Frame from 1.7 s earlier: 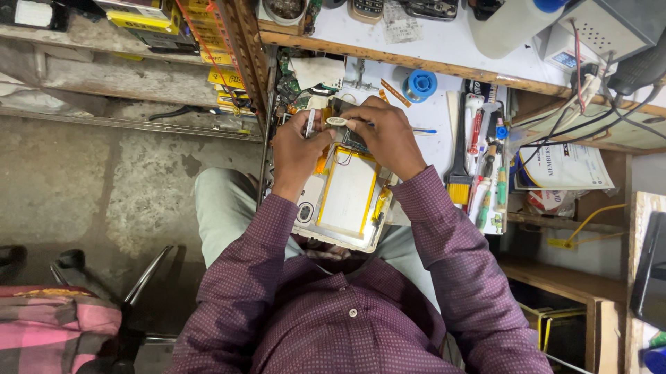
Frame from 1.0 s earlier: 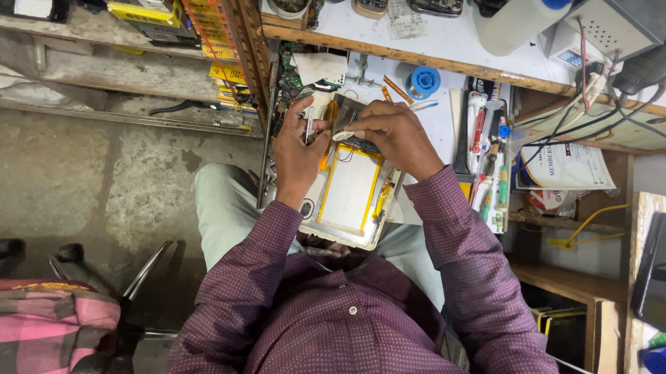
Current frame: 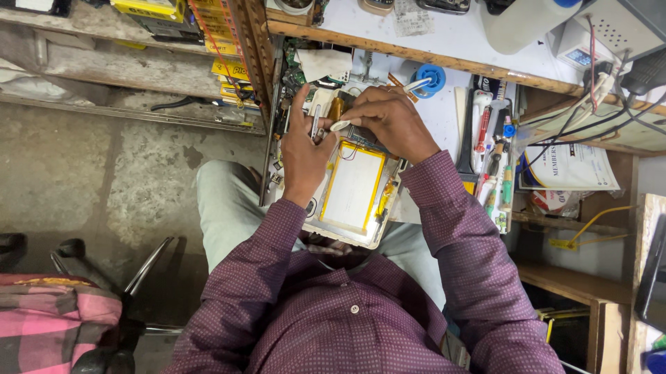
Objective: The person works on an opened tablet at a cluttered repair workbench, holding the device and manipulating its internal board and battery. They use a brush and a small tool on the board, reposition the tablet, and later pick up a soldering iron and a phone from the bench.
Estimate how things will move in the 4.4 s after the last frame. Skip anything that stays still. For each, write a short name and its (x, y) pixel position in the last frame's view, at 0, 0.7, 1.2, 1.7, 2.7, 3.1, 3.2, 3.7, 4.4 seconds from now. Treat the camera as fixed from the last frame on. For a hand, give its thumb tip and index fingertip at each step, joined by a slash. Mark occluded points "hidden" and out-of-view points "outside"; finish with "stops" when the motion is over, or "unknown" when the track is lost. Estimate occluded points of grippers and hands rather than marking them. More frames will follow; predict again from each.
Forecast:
white and blue toothbrush: (382, 102) (387, 103) (383, 105) (382, 107) (386, 119) (446, 126) (461, 136) (452, 148) (430, 167)
small metal tweezers: (315, 122) (316, 121) (314, 121) (314, 121) (314, 121) (313, 120) (313, 120) (292, 102) (286, 109)
left hand: (335, 135)/(305, 85) (330, 133)/(299, 84) (329, 134)/(298, 85) (329, 134)/(297, 84) (330, 133)/(299, 85) (335, 135)/(305, 87) (337, 133)/(305, 85) (293, 103)/(302, 96) (292, 113)/(297, 103)
right hand: (356, 121)/(346, 116) (354, 122)/(347, 117) (353, 121)/(346, 115) (352, 120)/(345, 113) (357, 125)/(350, 111) (431, 121)/(435, 113) (447, 129)/(448, 121) (446, 146)/(445, 133) (400, 163)/(394, 151)

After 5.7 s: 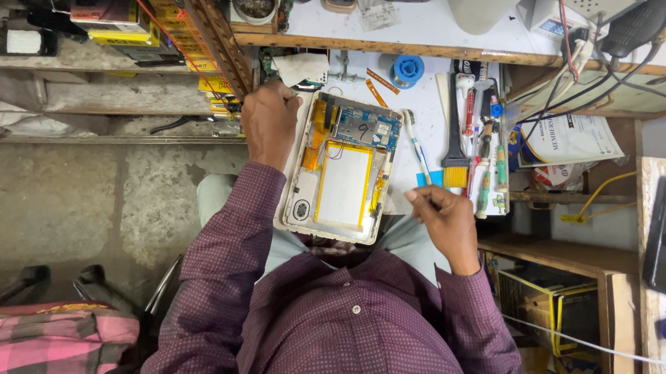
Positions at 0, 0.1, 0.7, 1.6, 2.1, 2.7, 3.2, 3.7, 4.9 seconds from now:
opened tablet with exposed board and battery: (343, 169) (343, 169) (344, 170) (349, 173) (354, 186) (351, 189) (354, 188) (362, 194) (361, 197)
left hand: (299, 97)/(289, 101) (299, 97)/(287, 100) (291, 110)/(279, 109) (301, 195)/(290, 189) (323, 189)/(305, 167) (344, 179)/(332, 166) (349, 181)/(335, 162) (356, 186)/(344, 171) (353, 189)/(341, 176)
right hand: (411, 195)/(411, 196) (404, 206)/(407, 214) (378, 239)/(369, 239) (389, 238)/(380, 235) (394, 249)/(382, 243) (386, 251)/(377, 249) (390, 252)/(383, 252) (379, 209)/(374, 186) (370, 203)/(363, 177)

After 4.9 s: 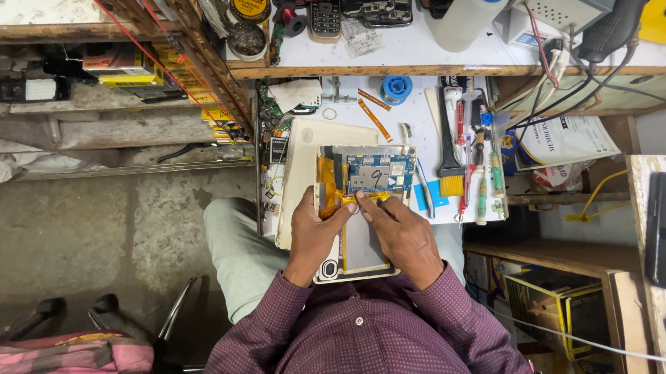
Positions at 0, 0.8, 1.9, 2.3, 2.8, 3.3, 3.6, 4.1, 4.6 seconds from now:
opened tablet with exposed board and battery: (361, 212) (360, 213) (354, 208) stops
left hand: (352, 205)/(340, 193) (351, 204)/(339, 190) (334, 200)/(321, 177) (333, 201)/(319, 175) (344, 202)/(327, 184) (345, 204)/(327, 184) (344, 204)/(327, 185) (344, 204)/(327, 186) (338, 211)/(313, 170)
right hand: (370, 217)/(360, 193) (370, 219)/(371, 191) (392, 233)/(398, 202) stops

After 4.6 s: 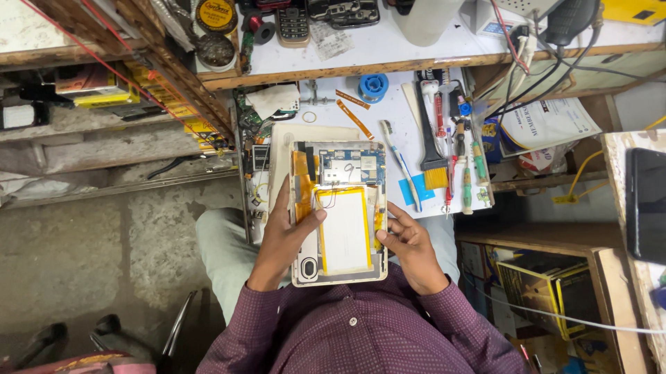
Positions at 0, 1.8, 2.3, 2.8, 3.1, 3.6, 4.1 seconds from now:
opened tablet with exposed board and battery: (338, 212) hidden (325, 195) (331, 189) stops
yellow soldering iron: hidden outside outside outside outside (502, 170) (467, 181)
right hand: (379, 233)/(382, 202) outside unknown

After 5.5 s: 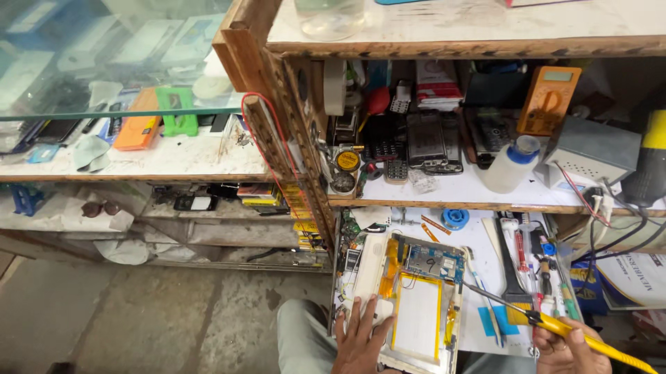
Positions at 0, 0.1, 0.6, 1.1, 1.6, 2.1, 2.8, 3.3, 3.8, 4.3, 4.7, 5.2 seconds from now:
yellow soldering iron: (552, 324) (553, 325) (586, 347) (603, 349) (617, 355) (607, 362) (589, 356) (584, 351) (582, 352) (570, 352) (567, 349) (520, 353)
left hand: (407, 369)/(394, 311) (400, 373)/(390, 312) outside/(385, 314) outside/(382, 306) outside/(385, 308) (396, 352)/(383, 312) outside (341, 305)/(338, 300) (349, 284)/(341, 283) (347, 281)/(338, 281) (381, 312)/(379, 311) (514, 352)/(521, 360)
right hand: (581, 327)/(568, 322) (572, 327)/(565, 321) (611, 348)/(590, 341) (631, 353)/(609, 345) (641, 357)/(621, 355) (629, 364)/(610, 356) (604, 362)/(598, 351) (597, 357)/(592, 345) (597, 359)/(591, 346) (579, 360)/(575, 341) (567, 359)/(574, 340) (510, 356)/(523, 338)

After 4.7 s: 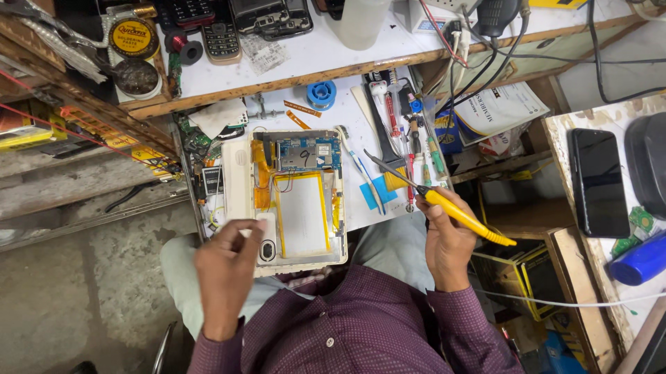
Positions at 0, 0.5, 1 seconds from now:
yellow soldering iron: (435, 198) (399, 218) (371, 201)
left hand: (262, 228)/(261, 227) (393, 221)/(400, 223) (369, 203)/(376, 204)
right hand: (436, 207)/(440, 189) (391, 223)/(400, 204) (372, 284)/(373, 265)

